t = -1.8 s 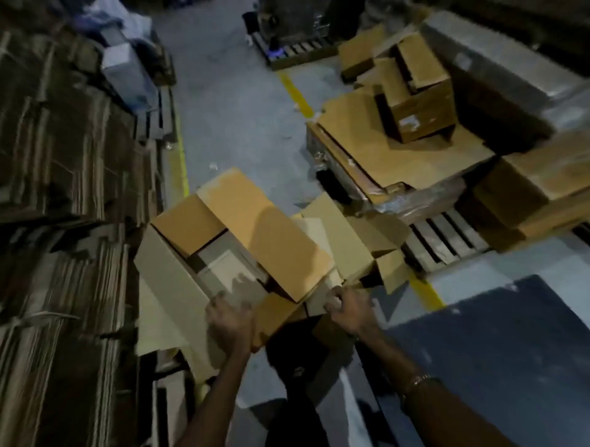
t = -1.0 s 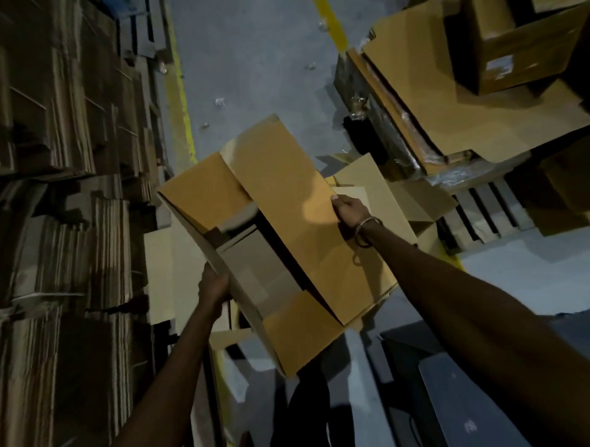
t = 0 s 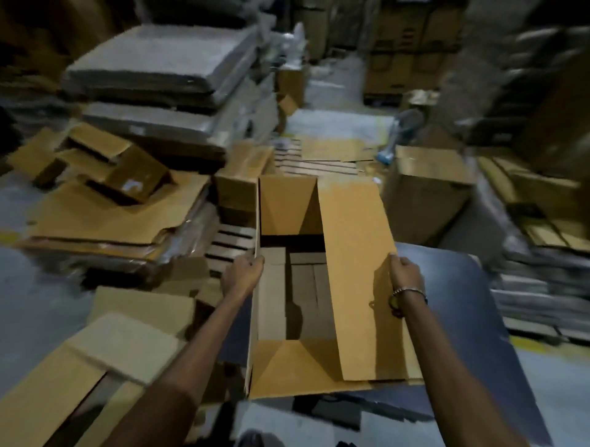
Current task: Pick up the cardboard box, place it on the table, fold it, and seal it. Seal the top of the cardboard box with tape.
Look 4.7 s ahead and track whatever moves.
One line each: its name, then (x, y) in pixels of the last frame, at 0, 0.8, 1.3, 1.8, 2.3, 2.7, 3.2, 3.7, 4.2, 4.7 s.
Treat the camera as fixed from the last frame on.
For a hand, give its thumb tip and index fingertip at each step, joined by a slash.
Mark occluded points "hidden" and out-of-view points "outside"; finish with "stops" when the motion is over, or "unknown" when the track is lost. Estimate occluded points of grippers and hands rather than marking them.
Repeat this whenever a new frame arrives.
brown cardboard box: (323, 286) (332, 319) (331, 304) (342, 283) (351, 264) (362, 259) (361, 257) (354, 263) (351, 270) (346, 256)
blue tape dispenser: hidden (458, 381) (458, 381) (458, 381) (458, 381) (458, 381) (456, 381) (454, 247) (355, 218) (351, 209)
left hand: (261, 256)/(259, 259) (253, 303)/(250, 317) (310, 242)/(304, 251) (330, 297)/(315, 276) (338, 272)/(309, 251) (376, 281)/(357, 260) (408, 306)/(395, 282) (362, 235)/(359, 230) (334, 191)/(317, 195) (322, 181)/(322, 195)
right hand: (393, 251)/(388, 265) (345, 318)/(373, 294) (363, 262)/(377, 256) (365, 278)/(379, 275) (377, 270)/(407, 257) (458, 318)/(458, 333) (439, 381)/(450, 389) (451, 252)/(453, 259) (358, 214)/(354, 222) (358, 202)/(357, 211)

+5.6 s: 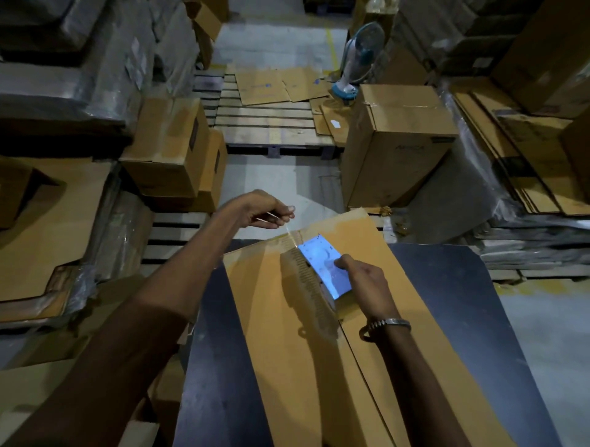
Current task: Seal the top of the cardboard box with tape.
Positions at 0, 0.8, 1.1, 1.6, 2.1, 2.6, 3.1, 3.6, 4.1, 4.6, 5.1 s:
brown cardboard box: (343, 336) (343, 335) (343, 339) (350, 356) (353, 367) (348, 374) (355, 380) (353, 377) (349, 372) (360, 388) (373, 407)
blue tape dispenser: (326, 268) (320, 268) (318, 269) (349, 341) (343, 333) (397, 444) (393, 434) outside outside outside outside
left hand: (294, 208)/(291, 215) (299, 216)/(294, 227) (304, 227)/(300, 229) (304, 225)/(298, 228) (336, 291)/(330, 258) (333, 283)/(323, 250) (378, 361)/(363, 304) (377, 365)/(363, 309) (374, 361)/(362, 308) (401, 423)/(393, 364) outside
right hand: (340, 258)/(343, 273) (328, 256)/(341, 275) (328, 251)/(332, 279) (362, 324)/(375, 365) (358, 315)/(362, 327) (410, 428)/outside (406, 408)/outside (414, 425)/outside outside outside outside

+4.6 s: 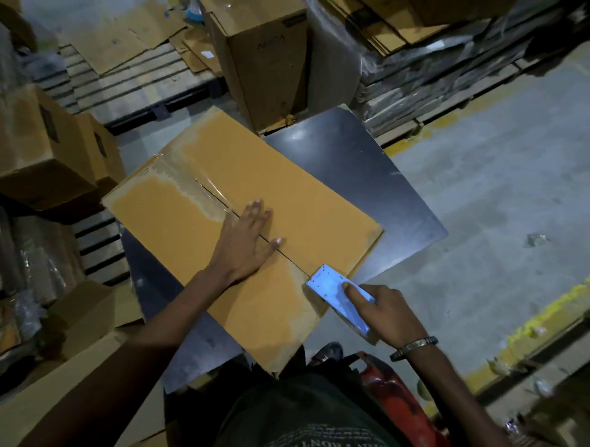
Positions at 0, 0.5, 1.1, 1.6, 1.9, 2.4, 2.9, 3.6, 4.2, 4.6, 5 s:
brown cardboard box: (244, 232) (248, 234) (250, 236) (255, 229) (256, 230) (260, 220) (256, 215) (241, 214) (232, 207) (232, 206) (237, 213)
blue tape dispenser: (339, 299) (343, 305) (397, 355) (361, 326) (362, 329) (395, 238) (386, 244) stops
left hand: (279, 238)/(267, 206) (328, 314)/(313, 260) (330, 307)/(313, 260) (326, 310)/(331, 276) (325, 308)/(331, 275) (341, 284)/(335, 248) (338, 306)/(330, 256) (307, 280)/(318, 260) (249, 241)/(249, 209) (233, 229)/(236, 199) (176, 181)/(162, 160)
right hand: (348, 284)/(369, 317) (343, 292)/(376, 316) (399, 340)/(434, 371) (362, 311)/(390, 339) (360, 308)/(368, 329) (385, 245)/(395, 250) (356, 255)/(354, 250) (339, 254)/(350, 246) (321, 249)/(353, 248) (270, 251)/(297, 234) (264, 257)/(288, 235)

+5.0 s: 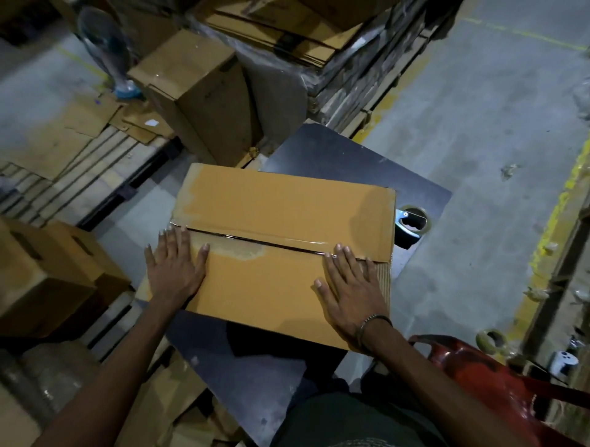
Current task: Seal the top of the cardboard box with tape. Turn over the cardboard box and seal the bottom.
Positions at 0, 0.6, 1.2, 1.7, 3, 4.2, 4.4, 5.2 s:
brown cardboard box: (275, 251) (281, 235) (276, 235) (265, 246) (310, 244) (305, 250) (303, 255) (310, 255)
blue tape dispenser: (410, 225) (410, 225) (410, 225) (397, 216) (358, 138) (332, 148) (331, 147) (375, 171)
left hand: (204, 245)/(179, 231) (196, 268)/(161, 267) (271, 266)/(246, 257) (332, 225)/(307, 214) (303, 139)/(293, 153) (300, 130)/(300, 139) (302, 153)/(298, 158) (306, 137)/(302, 142)
right hand: (322, 280)/(331, 251) (331, 233)/(329, 210) (313, 234)/(312, 204) (413, 198)/(408, 205) (370, 120)/(361, 127) (326, 127)/(337, 140) (325, 125)/(337, 131) (373, 145)/(388, 162)

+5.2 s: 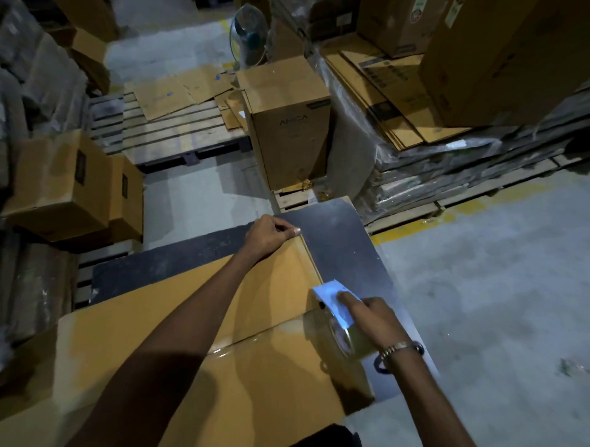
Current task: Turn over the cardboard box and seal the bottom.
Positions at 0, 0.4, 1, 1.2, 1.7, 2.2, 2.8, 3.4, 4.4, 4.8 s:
brown cardboard box: (217, 355) (209, 362) (200, 360) (195, 356) (189, 365) (204, 367) (210, 361) (218, 359) (193, 377) (199, 376)
blue tape dispenser: (340, 312) (335, 310) (357, 369) (354, 365) outside outside outside (388, 424) (385, 363) (385, 363)
left hand: (299, 230)/(296, 231) (317, 262)/(311, 238) (323, 274)/(321, 246) (349, 320)/(348, 288) (349, 319)/(351, 284) (383, 356)/(377, 343) (388, 358)/(375, 342) (389, 355)/(381, 343) (338, 381)/(343, 347) (339, 385)/(341, 354)
right hand: (339, 293)/(346, 320) (334, 292)/(350, 318) (358, 351)/(376, 386) (357, 351)/(370, 383) (394, 436)/outside outside outside (395, 422)/outside (387, 375)/(392, 360) (396, 368)/(386, 345)

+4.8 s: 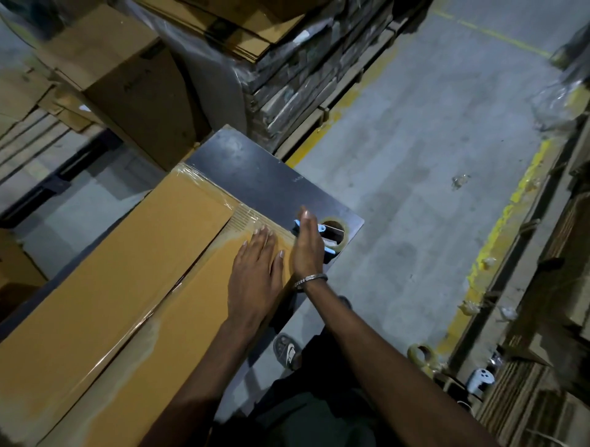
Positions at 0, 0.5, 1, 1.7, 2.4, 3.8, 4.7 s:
brown cardboard box: (147, 318) (153, 315) (144, 327) (150, 315) (159, 313) (138, 296) (142, 270)
left hand: (277, 254)/(269, 233) (275, 256)/(271, 240) (254, 254)/(254, 244) (234, 253)/(209, 239) (219, 233)/(189, 229) (194, 240)/(167, 235) (237, 256)/(220, 234)
right hand: (308, 211)/(300, 207) (288, 232)/(284, 232) (272, 224)/(277, 229) (209, 198)/(212, 173) (175, 163)/(195, 172) (188, 183)/(200, 154) (311, 243)/(320, 241)

